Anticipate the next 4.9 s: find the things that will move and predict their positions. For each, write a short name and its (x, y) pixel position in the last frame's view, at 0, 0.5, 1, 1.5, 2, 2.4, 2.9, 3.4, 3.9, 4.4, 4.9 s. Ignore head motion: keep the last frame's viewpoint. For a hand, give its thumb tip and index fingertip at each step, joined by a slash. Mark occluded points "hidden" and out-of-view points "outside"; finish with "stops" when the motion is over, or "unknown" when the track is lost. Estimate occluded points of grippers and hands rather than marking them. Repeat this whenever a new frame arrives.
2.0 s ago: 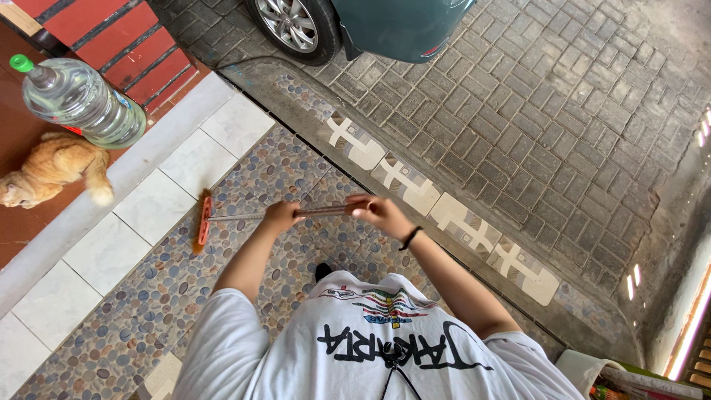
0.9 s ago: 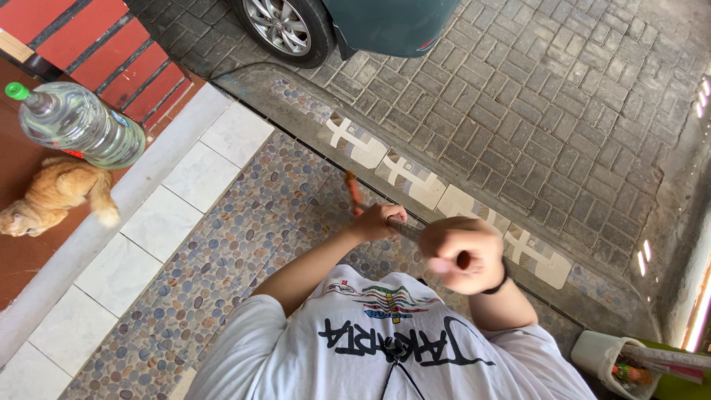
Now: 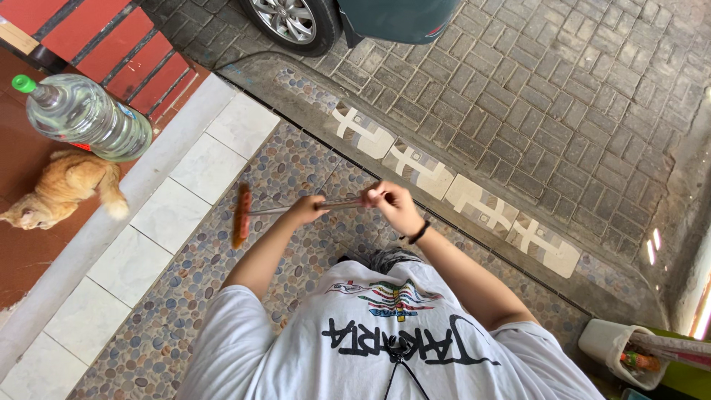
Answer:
long-handled broom with orange head: (287, 210) (384, 198) (390, 212) (274, 211) (374, 200) (397, 199) (287, 196) (290, 191) (374, 178) (368, 186) (269, 192)
left hand: (331, 210)/(322, 209) (391, 227)/(399, 212) (404, 217)/(391, 212) (320, 213)/(309, 212) (383, 209)/(380, 205) (412, 211)/(403, 208) (328, 190)/(321, 192) (323, 189)/(318, 192) (398, 199)/(393, 196) (384, 185)/(373, 191) (307, 194)/(303, 193)
right hand: (370, 192)/(372, 201) (365, 231)/(385, 235) (491, 244)/(495, 251) (366, 199)/(361, 200) (394, 207)/(415, 215) (392, 242)/(416, 242) (402, 157)/(403, 163) (364, 168)/(368, 176) (383, 200)/(403, 204) (469, 183)/(481, 186) (349, 183)/(342, 177)

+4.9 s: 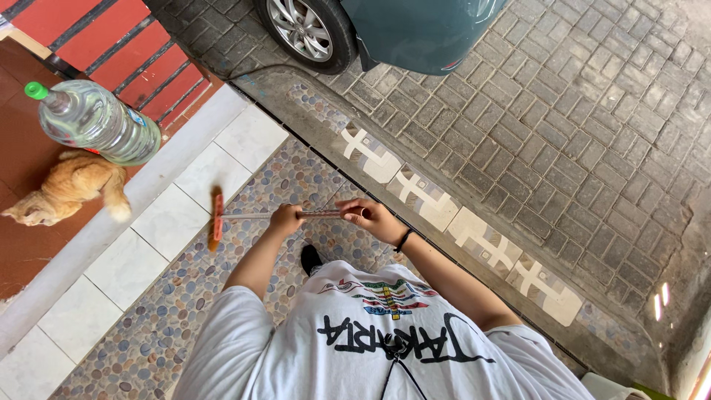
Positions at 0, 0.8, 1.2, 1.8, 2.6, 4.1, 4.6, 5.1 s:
long-handled broom with orange head: (269, 216) (383, 207) (361, 212) (282, 202) (396, 205) (378, 208) (391, 212) (289, 191)
left hand: (307, 217)/(303, 215) (408, 229)/(410, 230) (374, 212)/(371, 214) (321, 207)/(315, 207) (396, 227)/(389, 225) (386, 219)/(385, 216) (400, 224)/(396, 217) (330, 200)/(327, 199)
right hand: (348, 216)/(342, 210) (374, 239)/(369, 225) (468, 214)/(469, 205) (362, 201)/(364, 206) (344, 243)/(360, 243) (389, 217)/(404, 227) (413, 256)/(421, 247) (400, 189)/(398, 194)

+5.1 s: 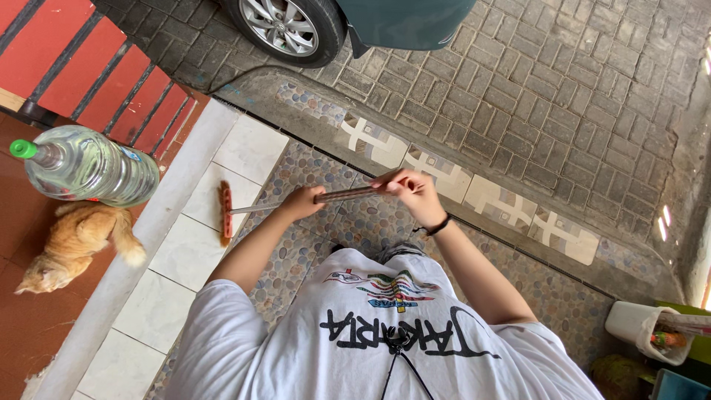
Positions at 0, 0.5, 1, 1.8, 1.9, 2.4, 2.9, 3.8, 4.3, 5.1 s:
long-handled broom with orange head: (280, 204) (341, 195) (363, 185) (261, 180) (267, 179) (359, 162) (372, 163) (367, 160) (409, 171) (308, 138)
left hand: (324, 202)/(321, 201) (353, 199)/(352, 198) (385, 200)/(382, 198) (302, 183)/(296, 183) (309, 182)/(302, 181) (383, 179)/(383, 175) (384, 175)/(380, 169) (372, 169)/(363, 166) (414, 186)/(408, 180) (339, 155)/(336, 154)
right hand: (391, 184)/(390, 188) (392, 187)/(398, 201) (357, 222)/(377, 224) (339, 173)/(338, 172) (344, 168)/(346, 173) (350, 183)/(365, 184) (452, 179)/(450, 186) (401, 156)/(409, 168) (476, 167)/(483, 188) (392, 154)/(394, 162)

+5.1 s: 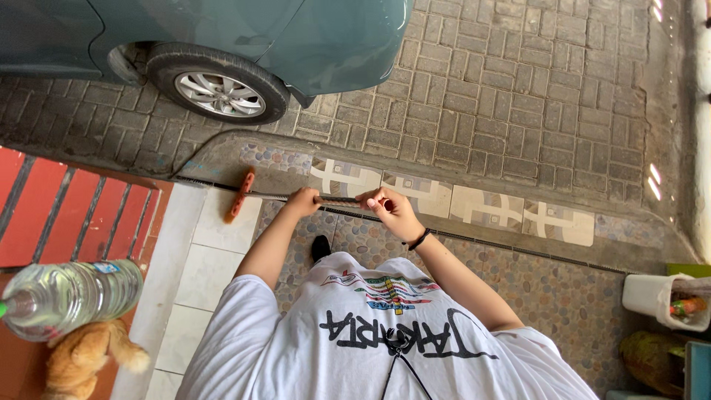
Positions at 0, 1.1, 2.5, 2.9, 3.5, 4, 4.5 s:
long-handled broom with orange head: (289, 198) (319, 178) (351, 147) (309, 132) (301, 142) (354, 154) (361, 150)
left hand: (323, 201)/(320, 201) (333, 193)/(329, 184) (369, 169)/(365, 165) (321, 153)/(314, 147) (314, 162)/(309, 159) (369, 178)/(369, 179) (372, 175)/(364, 171)
right hand: (371, 201)/(376, 208) (397, 185)/(400, 201) (342, 136)/(355, 146) (371, 114)/(377, 124) (338, 131)/(340, 138) (357, 136)/(366, 149) (396, 143)/(403, 158)

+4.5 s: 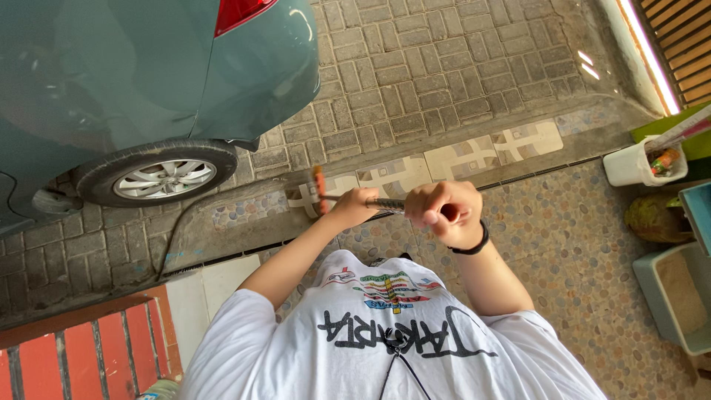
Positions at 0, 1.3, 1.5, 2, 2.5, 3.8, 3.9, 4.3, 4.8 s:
long-handled broom with orange head: (369, 202) (388, 192) (414, 190) (415, 188) (373, 193) (405, 182) (390, 189) (410, 188) (440, 185)
left hand: (381, 205)/(370, 204) (403, 205)/(404, 202) (419, 198)/(410, 196) (417, 199)/(410, 199) (372, 203)/(362, 204) (400, 193)/(395, 192) (385, 199)/(377, 199) (406, 200)/(401, 200) (439, 192)/(432, 190)
right hand: (426, 211)/(436, 218) (402, 204)/(412, 211) (386, 222)/(400, 222) (516, 158)/(517, 173) (425, 163)/(432, 173) (497, 143)/(494, 148) (467, 151)/(466, 159) (466, 167)/(473, 178) (429, 211)/(439, 206)

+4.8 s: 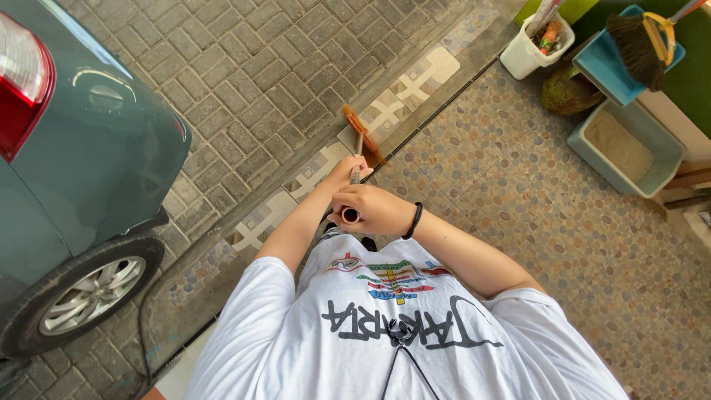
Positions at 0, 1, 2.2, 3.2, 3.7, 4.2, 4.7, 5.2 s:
long-handled broom with orange head: (355, 174) (370, 166) (394, 162) (446, 71) (416, 112) (427, 88) (449, 67) (422, 105)
left hand: (371, 172)/(363, 172) (376, 176)/(367, 180) (395, 177)/(387, 177) (442, 97)/(441, 91) (413, 130)/(407, 131) (422, 113)/(422, 109) (442, 98)/(432, 92) (419, 132)/(401, 134)
right hand: (332, 224)/(340, 214) (401, 126)/(409, 134) (458, 94)/(456, 103) (472, 64)/(483, 57) (484, 27)/(483, 38) (457, 62)/(460, 67) (483, 66)/(491, 65) (500, 37)/(502, 49)

